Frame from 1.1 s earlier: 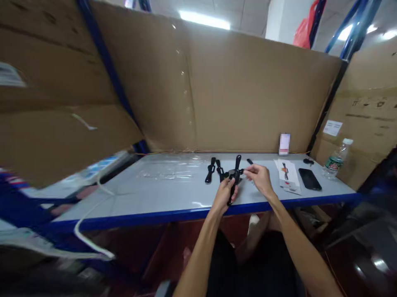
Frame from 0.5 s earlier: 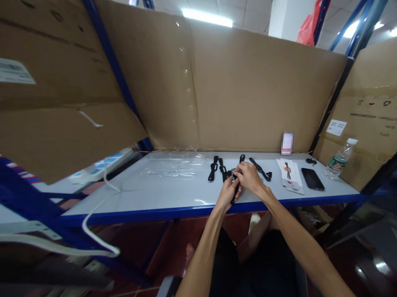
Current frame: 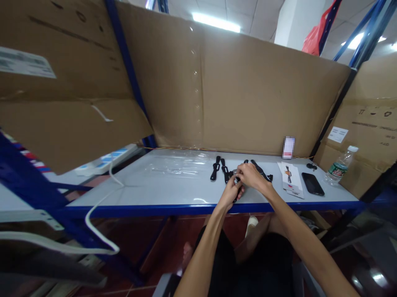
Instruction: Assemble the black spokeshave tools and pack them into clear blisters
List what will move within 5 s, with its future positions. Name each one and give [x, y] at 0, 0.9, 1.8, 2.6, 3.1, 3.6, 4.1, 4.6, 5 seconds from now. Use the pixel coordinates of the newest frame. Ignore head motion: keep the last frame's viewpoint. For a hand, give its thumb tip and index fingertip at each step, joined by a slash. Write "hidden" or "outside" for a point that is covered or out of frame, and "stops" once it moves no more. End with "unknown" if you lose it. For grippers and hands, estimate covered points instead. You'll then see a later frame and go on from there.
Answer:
black spokeshave: [239, 181] [238, 179] [239, 180] [244, 178] [244, 177] [246, 178] stops
right hand: [239, 174]/[237, 176] [239, 177]/[241, 175] [238, 172]/[241, 176] [246, 181]/[246, 186] [247, 181]/[247, 186] stops

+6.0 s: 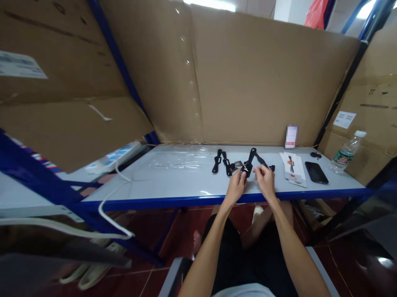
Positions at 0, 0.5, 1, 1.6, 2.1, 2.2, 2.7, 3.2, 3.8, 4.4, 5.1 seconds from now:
left hand: [248, 171]/[247, 175] [247, 172]/[249, 174] [246, 172]/[249, 174] [246, 171]/[249, 173] [246, 171]/[249, 173] [246, 171]/[249, 172] [246, 171]/[250, 171] [246, 171]/[250, 170] [245, 171]/[249, 170] [244, 172]/[246, 166] [245, 171]/[244, 165]
right hand: [254, 165]/[253, 173] [250, 166]/[252, 175] [250, 166]/[249, 170] [250, 168]/[247, 172] [248, 168]/[244, 170] [248, 166]/[243, 168] [247, 166]/[244, 169] [248, 166]/[245, 169] [247, 167]/[244, 173] [243, 176]/[241, 168] [244, 176]/[239, 169]

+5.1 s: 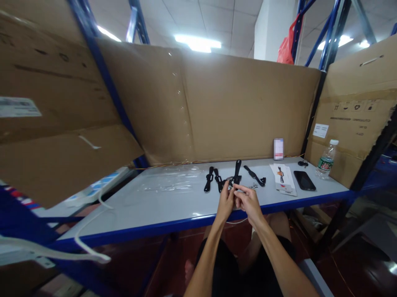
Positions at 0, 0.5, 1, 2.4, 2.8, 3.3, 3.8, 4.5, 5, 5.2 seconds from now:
black spokeshave: [236, 179] [240, 181] [242, 183] [239, 183] [240, 183] [241, 183] [241, 184] [241, 183] [226, 181] [227, 182]
left hand: [236, 186]/[235, 181] [242, 187]/[241, 184] [243, 188]/[244, 189] [246, 191]/[238, 177] [247, 190]/[238, 177] [246, 192]/[237, 180] [246, 193]/[238, 182] [246, 191]/[237, 182] [234, 182]/[229, 190] [226, 179]/[229, 192]
right hand: [235, 191]/[231, 185] [240, 176]/[243, 184] [240, 178]/[243, 183] [245, 181]/[244, 193] [243, 182]/[244, 192] [243, 182]/[245, 193] [244, 182]/[246, 194] [246, 181]/[245, 192] [240, 191]/[241, 197] [239, 191]/[241, 198]

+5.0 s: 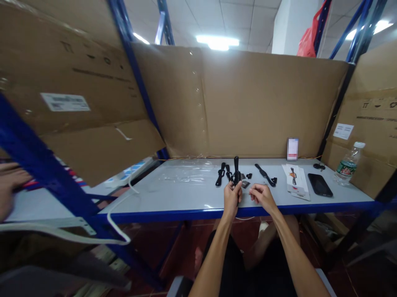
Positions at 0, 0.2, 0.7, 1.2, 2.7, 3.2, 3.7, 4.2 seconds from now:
black spokeshave: [236, 178] [237, 179] [237, 180] [237, 180] [278, 168] stops
left hand: [244, 180]/[238, 187] [236, 176]/[238, 189] [232, 177]/[237, 190] [234, 177]/[237, 185] [245, 185]/[245, 188] [244, 186]/[246, 188] stops
right hand: [249, 189]/[250, 195] [249, 189]/[250, 196] [246, 192]/[248, 201] [242, 193]/[246, 203] [279, 174]/[280, 175] [278, 172]/[280, 172] [270, 182]/[273, 180] [269, 174]/[269, 171]

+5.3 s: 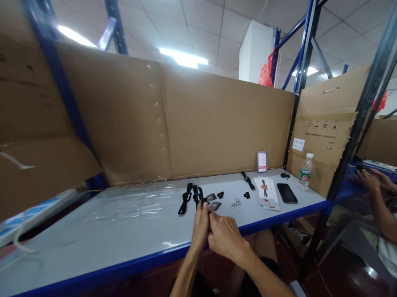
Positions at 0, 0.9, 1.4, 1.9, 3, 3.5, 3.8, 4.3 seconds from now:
black spokeshave body: [204, 204] [200, 209] [199, 205] [200, 206] [187, 208] [192, 207] [200, 206] [211, 206]
left hand: [209, 200]/[209, 204] [201, 200]/[205, 201] [202, 200]/[205, 201] [203, 200]/[206, 206] [188, 203]/[195, 206] [194, 201]/[199, 204] [205, 199]/[208, 201] [212, 200]/[216, 201]
right hand: [214, 230]/[209, 214] [238, 201]/[239, 199] [241, 197]/[240, 200] [250, 190]/[248, 191] [220, 203]/[220, 199] [215, 208]/[219, 207] [217, 201]/[222, 204] [223, 202]/[227, 208]

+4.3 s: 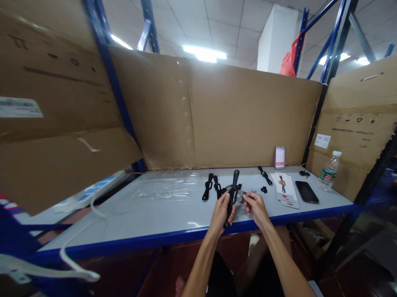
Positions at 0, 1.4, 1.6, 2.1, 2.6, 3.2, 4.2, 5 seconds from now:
flat steel blade: [241, 197] [230, 193] [225, 191] [225, 192] [227, 191] [226, 191] hidden hidden
small black blade cap: [264, 190] [264, 190] [264, 190] [263, 188] [247, 183] [239, 187] [229, 191] [229, 192]
left hand: [232, 191]/[235, 192] [236, 194]/[234, 197] [231, 192]/[228, 196] stops
right hand: [242, 194]/[245, 199] [252, 191]/[249, 194] [273, 184]/[270, 187] [263, 188]/[267, 188] [249, 182]/[249, 184] [242, 188]/[243, 189] [236, 189]/[238, 193] [262, 193]/[260, 192]

